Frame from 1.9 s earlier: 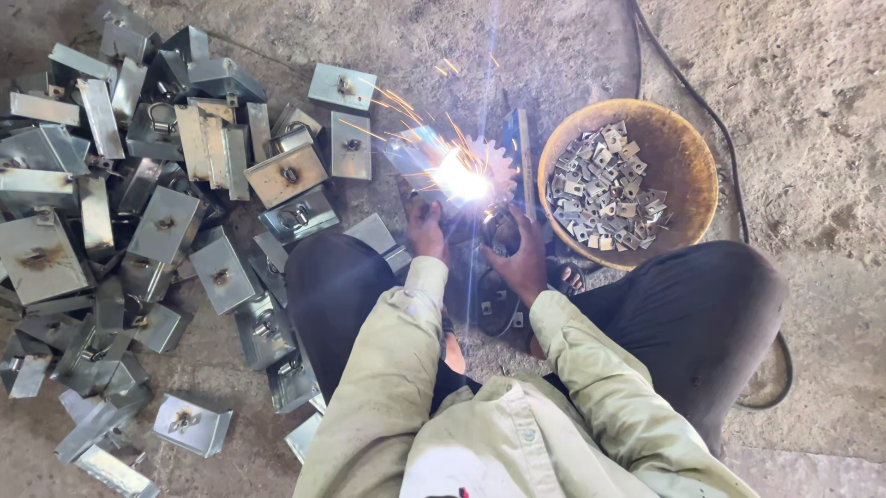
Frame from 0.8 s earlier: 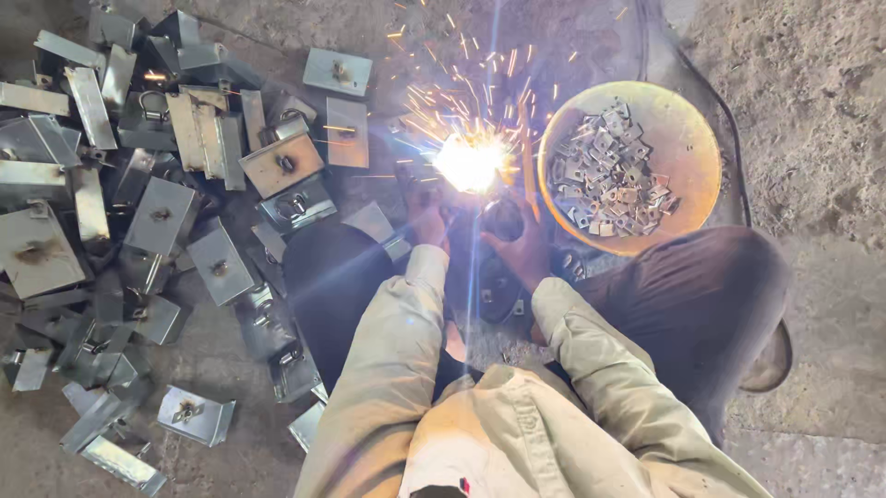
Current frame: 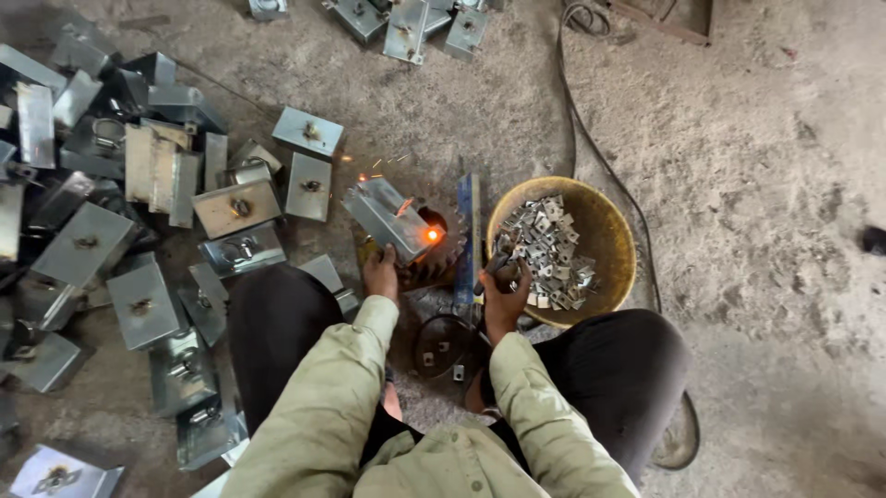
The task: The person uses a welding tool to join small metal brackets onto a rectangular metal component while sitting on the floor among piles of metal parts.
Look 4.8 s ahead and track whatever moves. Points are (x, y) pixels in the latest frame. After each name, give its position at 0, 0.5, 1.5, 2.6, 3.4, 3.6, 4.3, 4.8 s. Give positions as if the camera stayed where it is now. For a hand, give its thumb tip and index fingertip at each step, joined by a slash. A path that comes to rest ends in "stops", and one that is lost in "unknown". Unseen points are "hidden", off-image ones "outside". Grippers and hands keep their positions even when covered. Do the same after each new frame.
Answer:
black welding electrode holder: (503, 266) (500, 271) (467, 283) (525, 268) (543, 241) (555, 231) (592, 235) (589, 230)
rectangular steel box: (389, 219) (390, 82) hidden (541, 37) stops
rectangular steel box: hidden hidden outside (163, 402) (425, 232) (430, 230) stops
left hand: (391, 245)/(396, 253) (403, 129)/(383, 87) outside (135, 391)/(130, 386) (375, 221)/(373, 223) (377, 231)/(373, 217) (501, 277)/(507, 266) (498, 270)/(492, 262)
right hand: (485, 275)/(519, 261) (480, 281)/(512, 263) (447, 285)/(471, 257) (516, 280)/(541, 253) (531, 256)/(572, 221) (544, 243)/(585, 216) (587, 237)/(610, 228) (587, 236)/(605, 227)

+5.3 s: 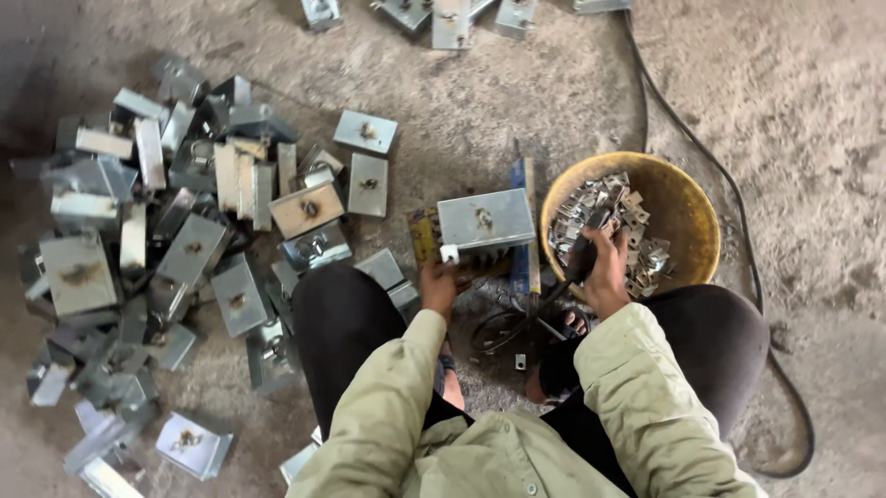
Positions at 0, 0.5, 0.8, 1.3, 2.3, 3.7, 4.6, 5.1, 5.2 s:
black welding electrode holder: (590, 242) (496, 280) (489, 279) (483, 281) (484, 283) (548, 269) (526, 262) (503, 263) (503, 267)
rectangular steel box: (485, 220) (485, 220) (485, 220) (485, 220) (485, 220) (485, 220) (441, 208) stops
small metal bracket with hole: (450, 255) (457, 255) (459, 258) hidden hidden (489, 263) (489, 241) (490, 227) hidden
left hand: (452, 262)/(451, 259) (456, 255)/(456, 257) (455, 257)/(454, 259) (456, 260)/(454, 261) (460, 264)/(457, 262) (429, 223)/(424, 224) (445, 244)/(442, 233) (449, 242)/(449, 232) (453, 241)/(451, 231)
right hand: (588, 232)/(604, 228) (475, 299)/(509, 262) (473, 302)/(502, 263) (462, 301)/(493, 264) (464, 303)/(491, 264) (547, 258)/(568, 249) (503, 276)/(541, 244) (483, 283)/(513, 245) (481, 284)/(511, 247)

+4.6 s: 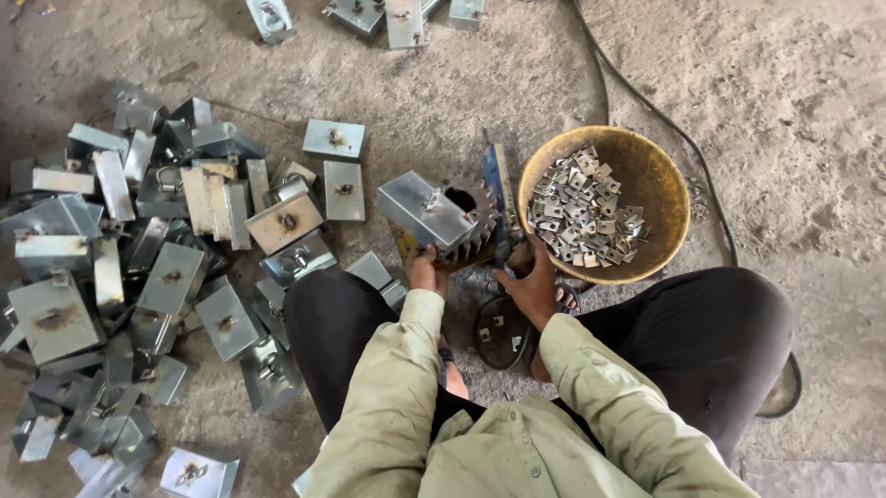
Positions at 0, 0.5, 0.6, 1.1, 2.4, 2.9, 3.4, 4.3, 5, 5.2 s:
black welding electrode holder: (518, 255) (496, 258) (496, 262) (493, 260) (674, 145) (705, 160) (704, 161) (686, 152) (676, 150) (672, 151)
rectangular steel box: (426, 210) (429, 210) (430, 208) (427, 206) (447, 205) (466, 203) stops
small metal bracket with hole: (480, 237) (479, 224) hidden hidden (473, 164) (493, 162) stops
left hand: (433, 246)/(429, 235) (437, 243)/(436, 234) (441, 242)/(438, 232) (440, 241)/(438, 237) (485, 228)/(492, 233) (562, 232)/(565, 209) (568, 234)/(563, 227) (578, 240)/(576, 227) (560, 230)/(567, 219) (562, 223)/(564, 219)
right hand: (497, 271)/(530, 235) (477, 280)/(503, 239) (476, 282)/(501, 241) (476, 279)/(499, 240) (651, 168)/(700, 131) (709, 158)/(721, 147) (711, 152)/(718, 153) (691, 146)/(701, 141) (677, 148)/(687, 143) (675, 148)/(684, 141)

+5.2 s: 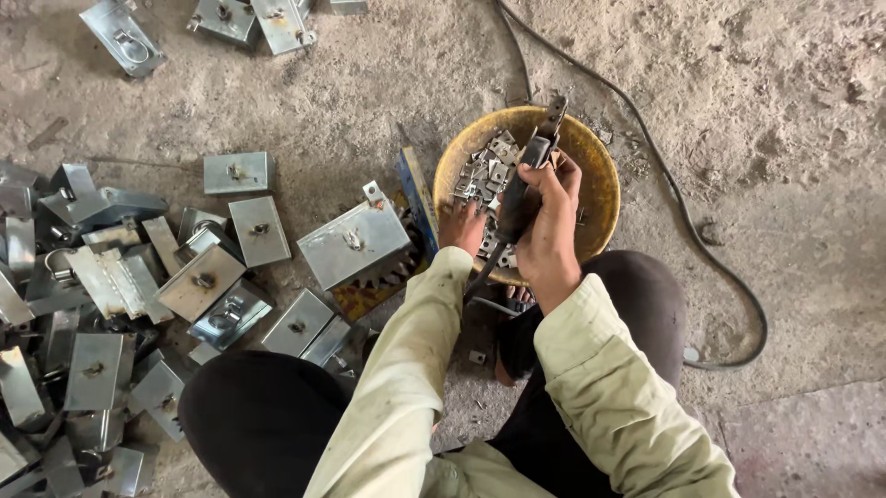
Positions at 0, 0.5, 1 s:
black welding electrode holder: (530, 169) (519, 167) (458, 266)
small metal bracket with hole: hidden (439, 237) (350, 301)
left hand: (477, 223)/(479, 217) (430, 234)/(436, 225) (347, 307)/(344, 302)
right hand: (529, 169)/(543, 152) (518, 162)/(534, 148) (447, 244)/(472, 219)

